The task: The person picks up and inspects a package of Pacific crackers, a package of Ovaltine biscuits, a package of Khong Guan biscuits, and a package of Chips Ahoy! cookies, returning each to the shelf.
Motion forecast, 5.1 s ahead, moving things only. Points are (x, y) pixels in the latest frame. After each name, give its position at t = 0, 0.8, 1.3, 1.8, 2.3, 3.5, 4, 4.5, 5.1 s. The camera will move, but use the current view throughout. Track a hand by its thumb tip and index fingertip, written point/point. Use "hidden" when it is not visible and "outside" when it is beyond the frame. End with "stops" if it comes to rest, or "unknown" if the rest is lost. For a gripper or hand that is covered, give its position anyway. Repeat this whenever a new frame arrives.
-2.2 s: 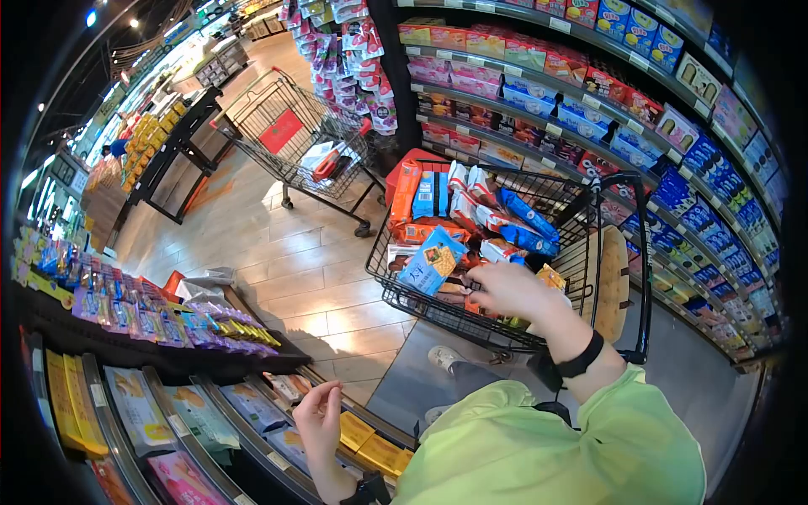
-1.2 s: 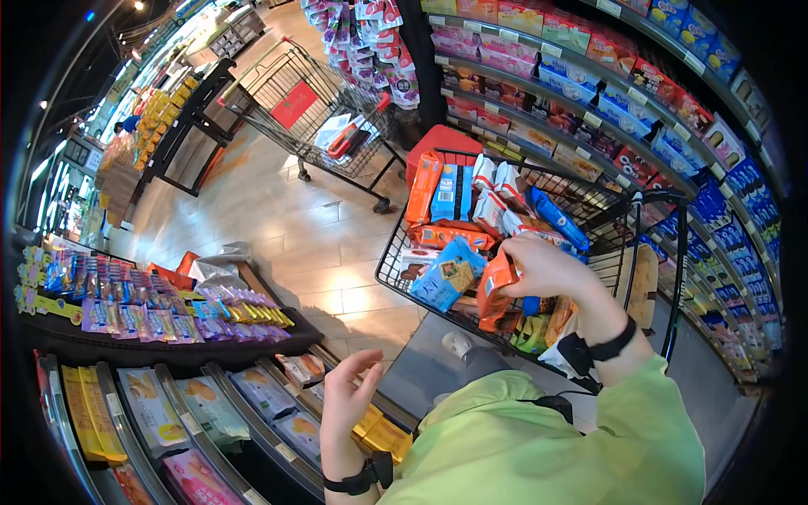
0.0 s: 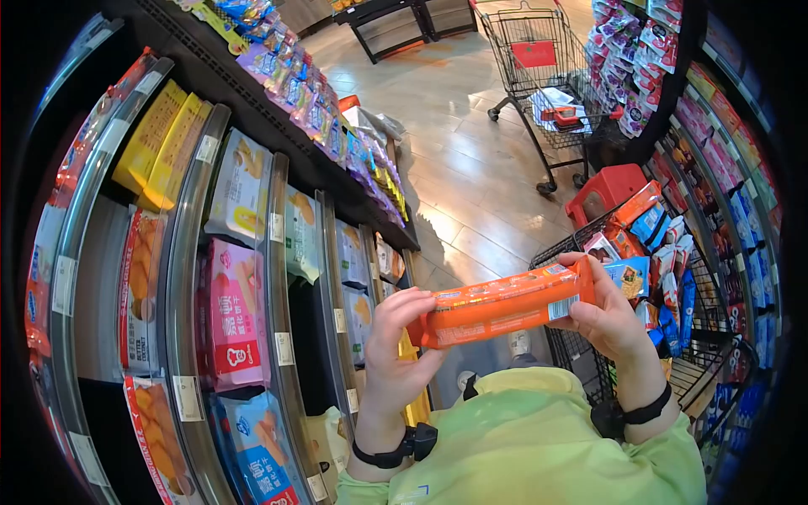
orange Ovaltine biscuit pack: (502, 307) (475, 321) (470, 328) (473, 322) (479, 320) (488, 323) (488, 329) (474, 329) (480, 317)
left hand: (450, 340)/(432, 304) (413, 347)/(404, 315) (427, 370)/(410, 340) (424, 360)/(408, 332) (420, 346)/(400, 346) (427, 354)/(408, 327) (431, 362)/(422, 360) (416, 353)/(400, 344) (410, 341)/(403, 307)
right hand: (574, 306)/(562, 257) (548, 314)/(526, 274) (553, 324)/(539, 269) (554, 322)/(542, 265) (545, 341)/(543, 279) (547, 344)/(543, 287) (545, 349)/(542, 302) (548, 336)/(558, 258) (548, 291)/(532, 302)

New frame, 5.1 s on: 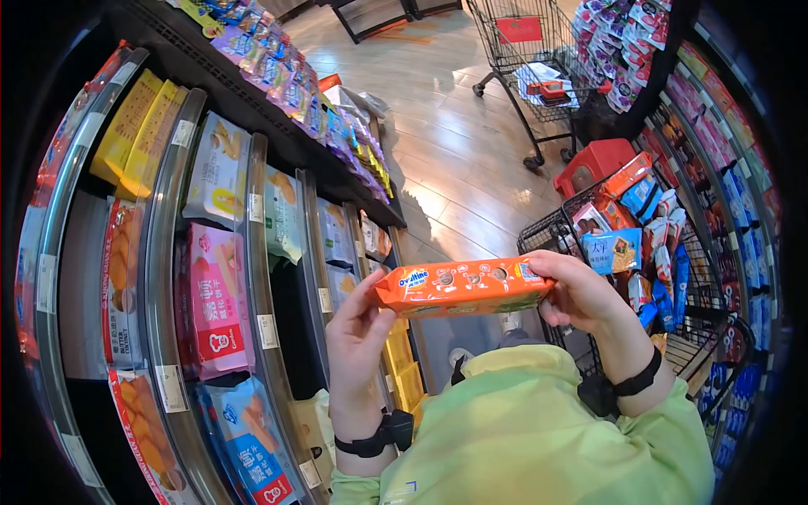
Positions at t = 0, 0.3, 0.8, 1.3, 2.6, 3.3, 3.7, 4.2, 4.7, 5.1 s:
orange Ovaltine biscuit pack: (463, 287) (463, 293) (465, 294) (464, 292) (430, 312) (416, 340) (404, 349) (379, 369) (332, 384) (240, 405)
left hand: (389, 315)/(381, 279) (376, 299)/(385, 290) (382, 299)/(391, 294) (372, 290)/(385, 288) (340, 281)/(353, 280) (348, 280)/(362, 285) (338, 285)/(353, 291) (314, 314)/(327, 320) (258, 389)/(265, 389) (236, 475)/(220, 467)
right hand: (536, 259)/(519, 271) (548, 244)/(514, 277) (552, 246)/(516, 278) (548, 269)/(524, 299) (521, 334)/(512, 339) (504, 407)/(490, 400) (491, 419)/(477, 411) (463, 433)/(451, 423) (423, 369)/(413, 354) (275, 321)/(266, 311)

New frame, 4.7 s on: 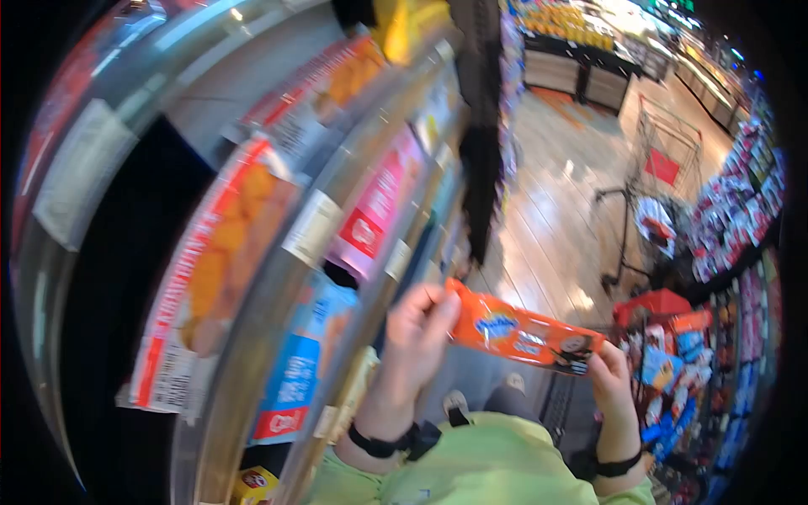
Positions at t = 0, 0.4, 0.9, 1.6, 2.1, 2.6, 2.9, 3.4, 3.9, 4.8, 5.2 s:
orange Ovaltine biscuit pack: (521, 333) (461, 297) (369, 302) hidden hidden hidden hidden hidden (53, 122) stops
left hand: (454, 298)/(457, 303) (373, 383)/(356, 362) outside/(240, 504) unknown
right hand: (590, 355)/(573, 345) (536, 249)/(529, 236) (561, 155)/(385, 105) unknown

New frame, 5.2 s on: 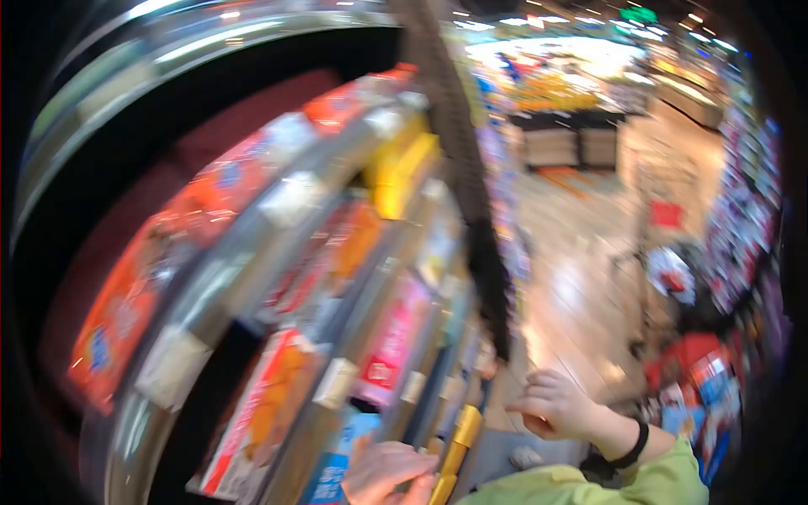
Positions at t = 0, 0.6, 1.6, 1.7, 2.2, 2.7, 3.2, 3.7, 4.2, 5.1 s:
orange Ovaltine biscuit pack: hidden (691, 405) (691, 405) (691, 405) (700, 407) (702, 426) (686, 406) (644, 389) (601, 397) (456, 443)
left hand: (428, 469)/(432, 463) (597, 441)/(603, 436) (668, 429)/(669, 423) (670, 429)/(671, 423) (668, 427)/(668, 422) (695, 406)/(693, 401) (674, 391)/(673, 373) (614, 396)/(610, 371) (563, 421)/(553, 395) (468, 462)/(459, 430)
right hand: (529, 413)/(513, 411) (696, 449)/(699, 436) (699, 431)/(703, 420) (699, 427)/(702, 417) (703, 429)/(705, 429) (710, 446)/(711, 443) (710, 418)/(707, 406) (686, 385)/(672, 377) (647, 381)/(632, 373) (491, 467)/(485, 408)

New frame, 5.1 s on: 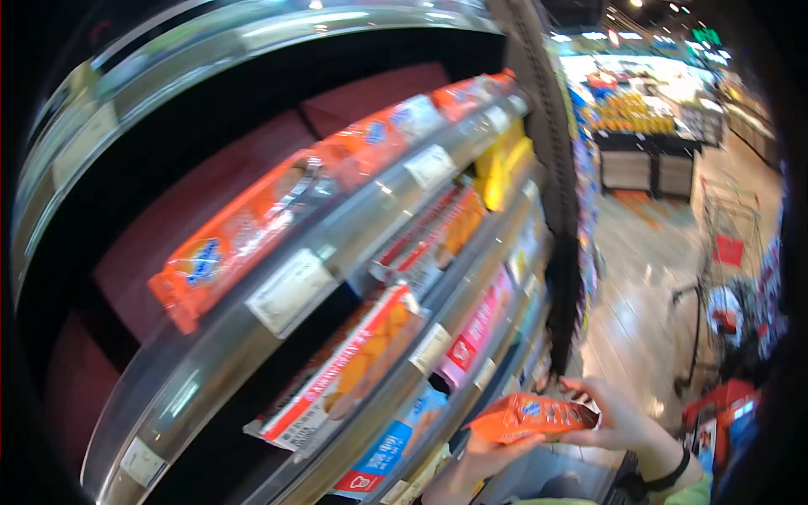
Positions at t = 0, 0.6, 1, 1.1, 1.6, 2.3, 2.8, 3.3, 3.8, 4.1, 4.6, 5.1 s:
orange Ovaltine biscuit pack: (533, 418) (468, 371) (267, 224) (234, 219) (226, 222) (250, 239) (248, 241) (349, 172) stops
left hand: (541, 438)/(540, 404) (456, 444)/(385, 408) (197, 316)/(164, 289) (164, 280)/(152, 267) (161, 268)/(157, 283) (175, 273)/(180, 249) (158, 283)/(150, 242) (443, 499)/(453, 492) (633, 441)/(643, 431) (673, 456)/(678, 450) (695, 458)/(696, 454) (695, 455)/(697, 448)
right hand: (561, 445)/(566, 385) (527, 333)/(503, 283) (372, 154)/(356, 101) (327, 139)/(320, 106) (283, 157)/(287, 139) (314, 165)/(314, 156) (322, 142)/(311, 136) (585, 332)/(585, 328) (685, 411)/(689, 400) unknown

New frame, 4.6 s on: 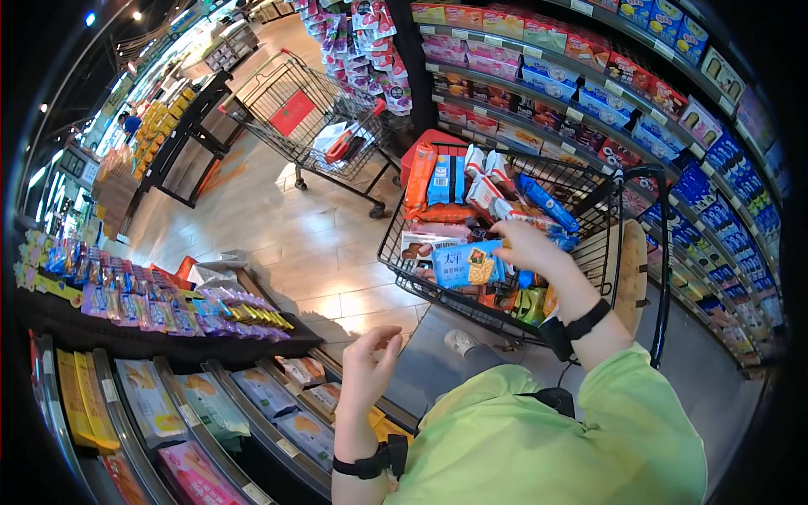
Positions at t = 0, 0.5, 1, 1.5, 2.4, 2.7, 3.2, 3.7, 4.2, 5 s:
blue Pacific cracker pack: (468, 264) (463, 267) (384, 327) (298, 407) outside outside outside hidden hidden hidden
left hand: (397, 338)/(395, 330) (402, 320)/(396, 310) (362, 344)/(359, 322) (299, 433)/(283, 407) outside outside outside unknown
right hand: (494, 253)/(493, 229) (475, 282)/(471, 245) (386, 293)/(382, 284) (335, 401)/(295, 326) outside/(322, 476) outside/(352, 503) outside unknown

